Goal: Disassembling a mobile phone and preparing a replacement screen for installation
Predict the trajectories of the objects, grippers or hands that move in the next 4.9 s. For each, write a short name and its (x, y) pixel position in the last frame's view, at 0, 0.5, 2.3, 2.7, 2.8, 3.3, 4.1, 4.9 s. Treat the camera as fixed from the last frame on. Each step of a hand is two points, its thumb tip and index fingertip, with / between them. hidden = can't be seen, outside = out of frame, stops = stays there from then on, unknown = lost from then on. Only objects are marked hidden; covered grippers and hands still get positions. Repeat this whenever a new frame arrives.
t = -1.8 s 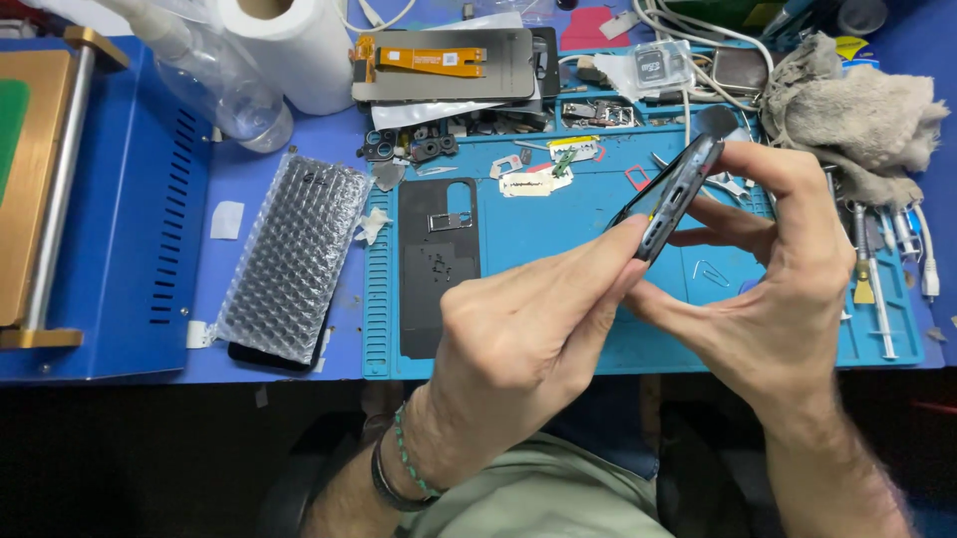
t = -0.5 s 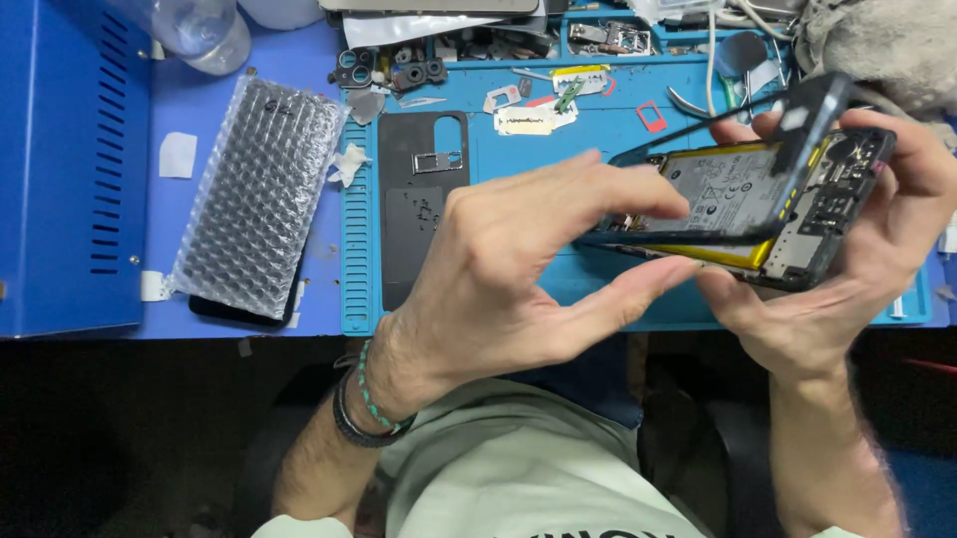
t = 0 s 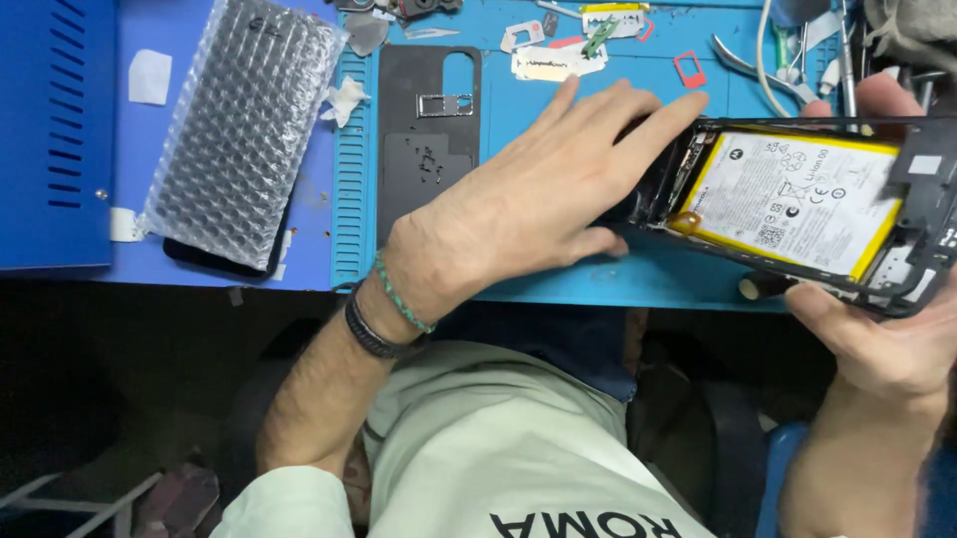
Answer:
phone body with exposed yellow-edged battery: (778, 202) (623, 172) stops
black plastic phone midframe: (778, 206) (623, 173) (617, 247) (600, 252) (657, 302) (620, 268) (612, 265) (575, 258)
left hand: (617, 244)/(695, 89) (505, 232)/(541, 119) (556, 275)/(562, 283) (548, 283)/(543, 303) (541, 284)/(537, 303) (529, 286)/(540, 305) (514, 257)/(526, 287) (518, 273)/(522, 299)
right hand: (803, 289)/(893, 104) (684, 251)/(757, 112) unknown

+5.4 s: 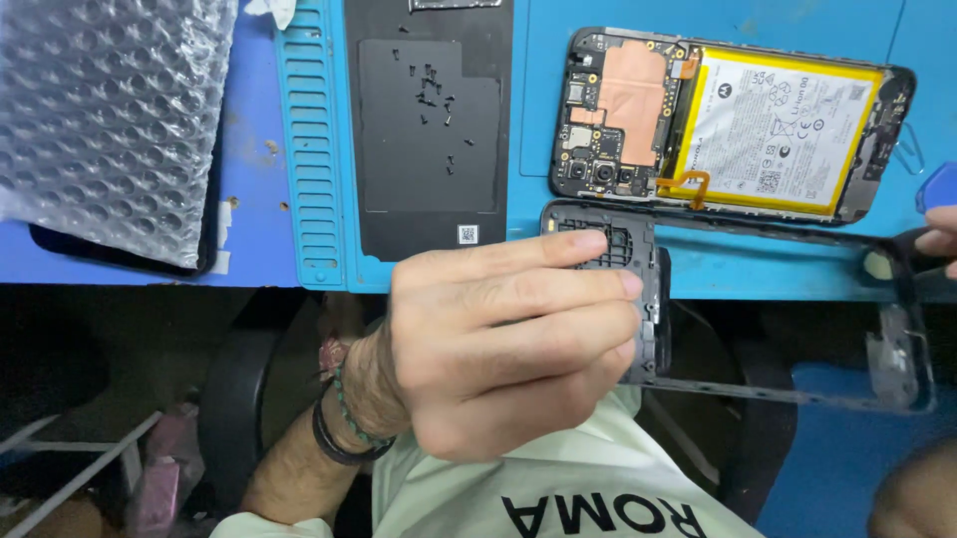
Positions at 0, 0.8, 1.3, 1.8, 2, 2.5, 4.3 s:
black plastic phone midframe: (733, 306) (733, 299) (511, 223) (438, 48) (420, 61) (421, 71) (427, 54)
left hand: (623, 347)/(598, 367) (624, 346)/(626, 354) (282, 4)/(358, 41) (23, 50)/(49, 51) (66, 194)/(114, 212) (214, 261)/(265, 270) (728, 276)/(711, 253)

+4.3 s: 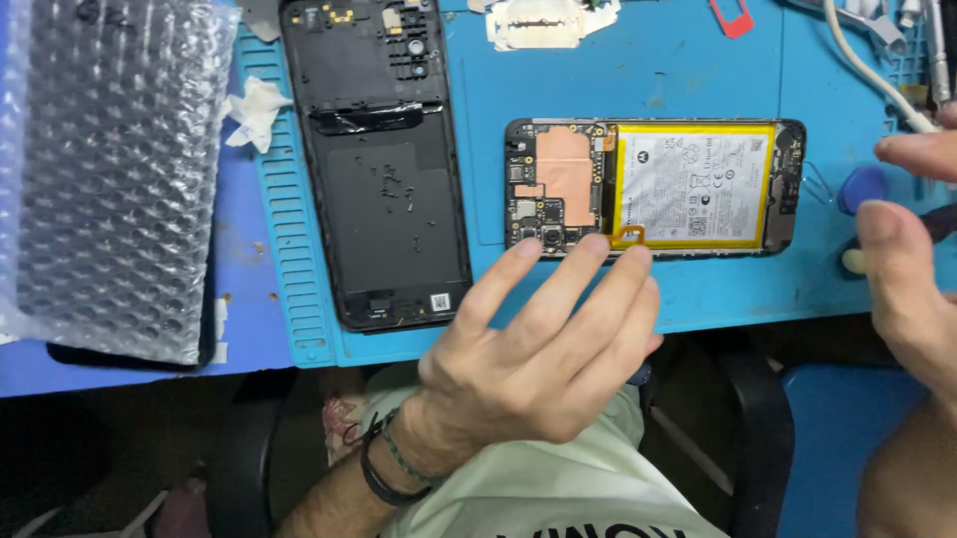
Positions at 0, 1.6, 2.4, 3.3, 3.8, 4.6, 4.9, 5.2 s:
bubble wrap sleeve: (112, 172) (112, 172) (112, 172) (112, 172) (147, 153) (17, 130) (32, 146) (26, 182)
replacement phone screen: (112, 172) (112, 172) (112, 172) (112, 172) (147, 153) (17, 130) (32, 146) (16, 195)
left hand: (659, 320)/(645, 299) (595, 399)/(576, 393) (637, 369)/(614, 353) (594, 469)/(552, 417) (247, 234)/outside (112, 278)/outside (117, 276)/outside (98, 306)/outside

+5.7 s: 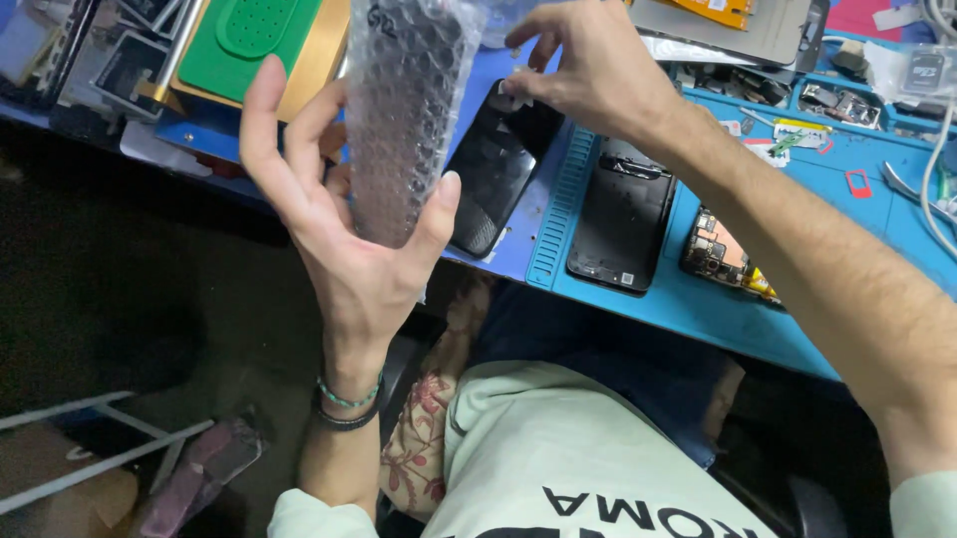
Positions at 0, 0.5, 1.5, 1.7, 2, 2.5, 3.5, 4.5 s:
phone body with exposed yellow-edged battery: (755, 269) (755, 269) (755, 269) (755, 269) (755, 269) (755, 269) (755, 269) (801, 259)
bubble wrap sleeve: (407, 112) (499, 115) (558, 185) (562, 186) (573, 174) (551, 157) (493, 147) (493, 147)
replacement phone screen: (407, 112) (499, 117) (560, 180) (564, 180) (574, 169) (748, 88) (908, 109) (704, 125)
left hand: (451, 177)/(274, 74) (521, 181)/(415, 55) (553, 226)/(544, 137) (556, 216)/(552, 142) (551, 212)/(558, 120) (542, 220)/(540, 88) (842, 239)/(938, 27) (688, 88)/(820, 104)
right hand: (501, 90)/(510, 58) (567, 55)/(579, 31) (633, 147)/(618, 140) (627, 159)/(624, 153) (627, 141)/(639, 101) (876, 35)/(885, 21) outside (809, 317)/(847, 222)

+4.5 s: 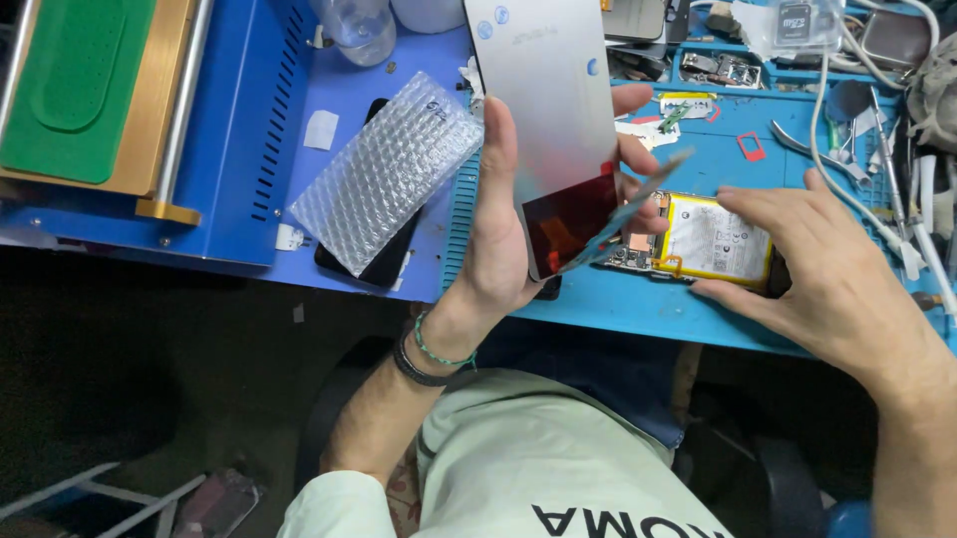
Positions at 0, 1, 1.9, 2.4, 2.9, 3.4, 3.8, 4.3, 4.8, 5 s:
phone body with exposed yellow-edged battery: (692, 239) (705, 208) stops
replacement phone screen: (550, 127) (577, 200) (717, 282) (688, 290) (708, 302) (701, 291) (691, 290) (695, 284) (693, 281) (701, 275)
red translucent protective film: (568, 224) (663, 210) (724, 220) (697, 218) (719, 226) (712, 215) (700, 211) (703, 206) (702, 204) (708, 199)
left hand: (485, 107)/(643, 94) (710, 250)/(626, 133) (645, 240)/(775, 259) (644, 244)/(732, 249) (682, 287)/(743, 258) (680, 275)/(732, 239) (647, 256)/(710, 243) (672, 254)/(722, 223) (664, 234)/(704, 188) (677, 235)/(677, 146)
right hand: (710, 296)/(724, 197) (713, 291)/(702, 241) (772, 206)/(852, 158) (704, 256)/(692, 248) (722, 286)/(710, 271) (704, 265)/(706, 257) (696, 251)/(695, 244) stops

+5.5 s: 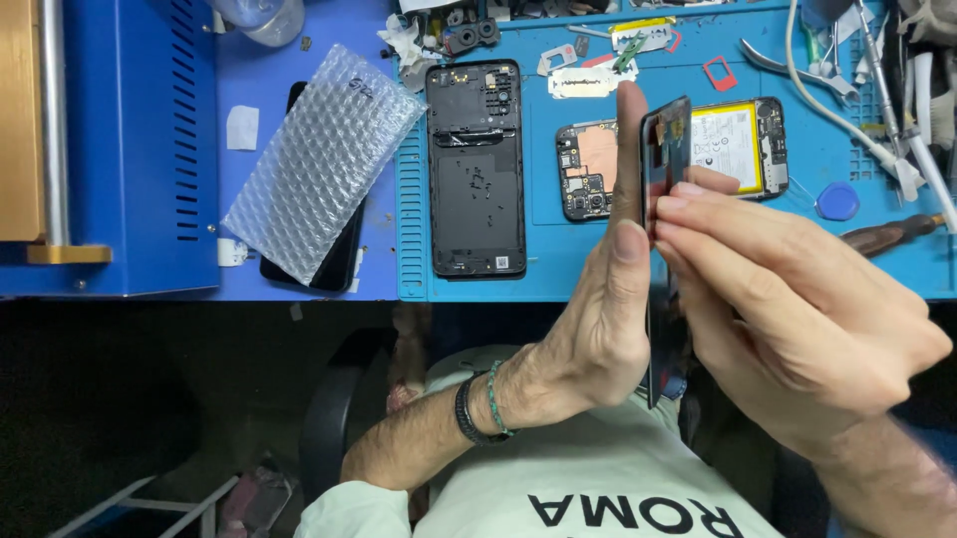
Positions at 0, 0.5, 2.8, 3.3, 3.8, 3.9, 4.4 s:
replacement phone screen: (665, 254) (653, 276) (617, 270) (659, 252) (678, 263) (673, 268) (659, 311)
red translucent protective film: (665, 161) (654, 176) (897, 360) hidden hidden hidden hidden
left hand: (631, 227)/(628, 102) (628, 230)/(613, 111) (549, 194)/(586, 109) (596, 175)/(772, 209) (634, 187)/(654, 99) (633, 195)/(709, 151) (604, 260)/(660, 224)
right hand: (662, 238)/(668, 227) (669, 238)/(682, 225) outside unknown

